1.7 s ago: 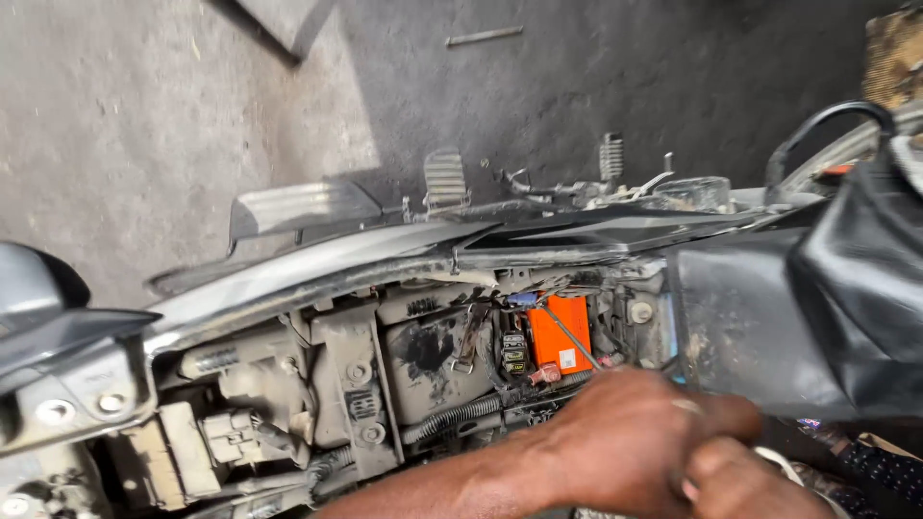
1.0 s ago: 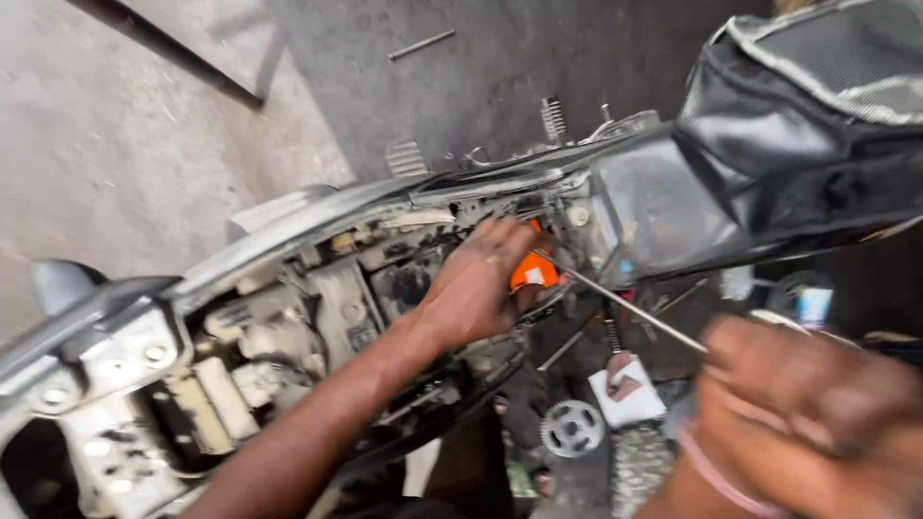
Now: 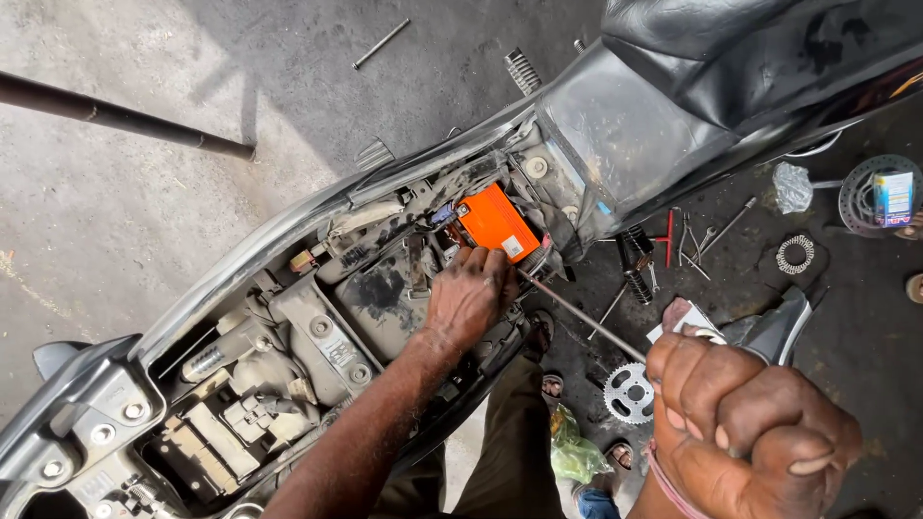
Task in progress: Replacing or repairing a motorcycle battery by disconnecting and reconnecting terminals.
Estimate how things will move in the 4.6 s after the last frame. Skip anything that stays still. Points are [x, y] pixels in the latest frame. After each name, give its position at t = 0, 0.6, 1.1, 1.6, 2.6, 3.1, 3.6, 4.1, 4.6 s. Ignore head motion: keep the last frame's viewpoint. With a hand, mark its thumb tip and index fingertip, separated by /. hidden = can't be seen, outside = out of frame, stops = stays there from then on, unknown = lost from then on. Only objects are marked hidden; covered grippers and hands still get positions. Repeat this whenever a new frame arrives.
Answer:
long screwdriver with green handle: [620, 343] [631, 344] [572, 319] [552, 314] [574, 298] [573, 338] [572, 366] [572, 386] [626, 400]
left hand: [511, 277]/[498, 263] [501, 280]/[501, 273] [500, 275]/[491, 274] [501, 277]/[494, 270] [503, 282]/[503, 271] [498, 285]/[506, 267] [504, 274]/[497, 269] [405, 290]/[422, 277] [409, 296]/[408, 282]
right hand: [822, 434]/[736, 434] [790, 430]/[759, 452] [699, 398]/[661, 418] [586, 445]/[629, 441] [566, 298]/[563, 287] [515, 271]/[516, 266] [515, 266]/[521, 267] [581, 401]/[586, 391] [623, 414]/[620, 392]

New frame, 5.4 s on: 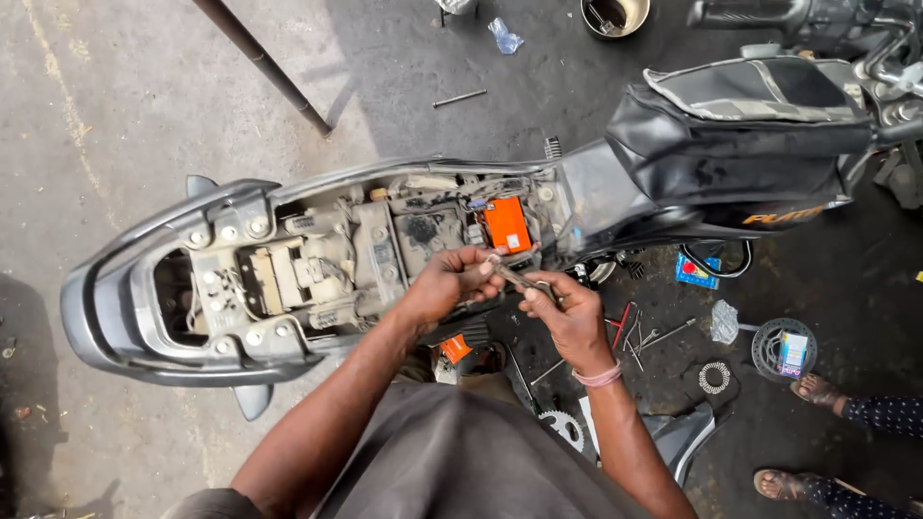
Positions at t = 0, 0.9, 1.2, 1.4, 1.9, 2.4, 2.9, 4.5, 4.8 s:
rubber battery strap with metal hooks: [519, 280] [508, 247] [509, 249] [513, 245] [507, 232] [496, 233] [492, 231] [507, 228] [512, 229]
left hand: [490, 264]/[500, 265] [490, 243]/[492, 242] [487, 241]/[491, 239] [489, 239]/[493, 236] [499, 256]/[495, 251] [503, 259]/[498, 256] [504, 257]/[486, 245] [505, 240]/[503, 228] unknown
right hand: [528, 299]/[523, 278] [513, 249]/[516, 234] [527, 250]/[520, 240] [530, 248]/[523, 241] [505, 220]/[509, 222] [491, 220]/[497, 218] [494, 216]/[492, 214] [515, 223]/[527, 227] [521, 232]/[536, 218]

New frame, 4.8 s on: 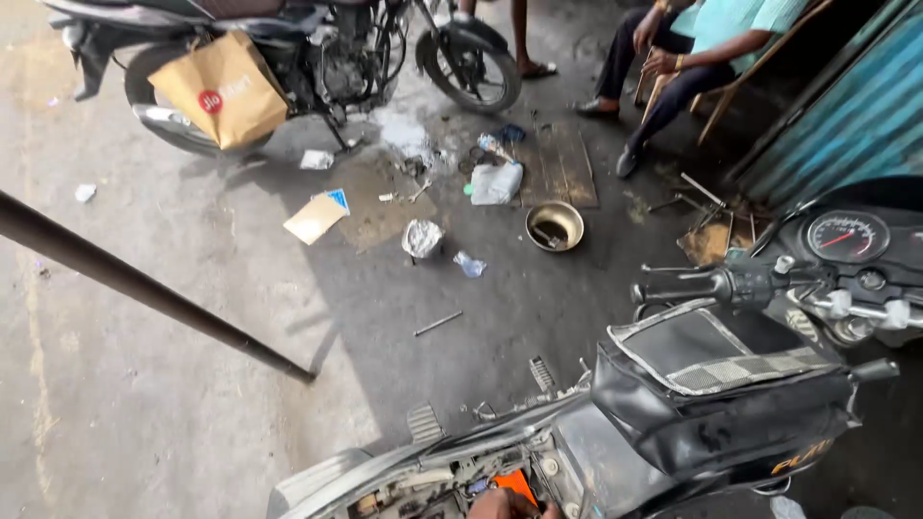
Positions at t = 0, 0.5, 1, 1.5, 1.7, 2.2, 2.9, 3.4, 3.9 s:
rubber battery strap with metal hooks: [522, 516] [532, 518] [529, 509] [529, 518] [529, 514] [528, 506] [525, 497] stops
right hand: [532, 501]/[544, 476] outside outside/[555, 497] outside/[552, 503] outside/[551, 499] outside outside outside outside

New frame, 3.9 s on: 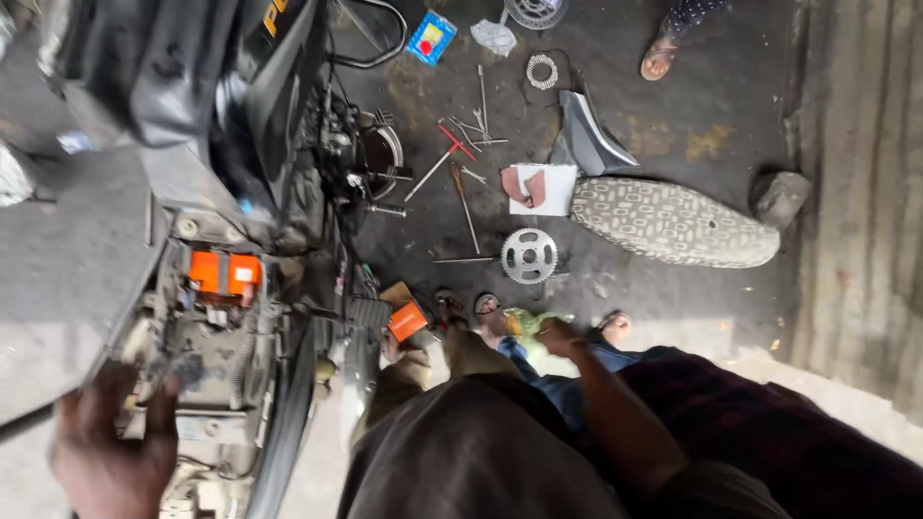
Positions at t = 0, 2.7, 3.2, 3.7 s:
white paper sheet with reddish sandpaper on top: [539, 189] [540, 254] [520, 264] [520, 264]
right hand: [532, 333]/[538, 326] [592, 285]/[598, 290] [580, 324]/[576, 327] [510, 235]/[507, 234]

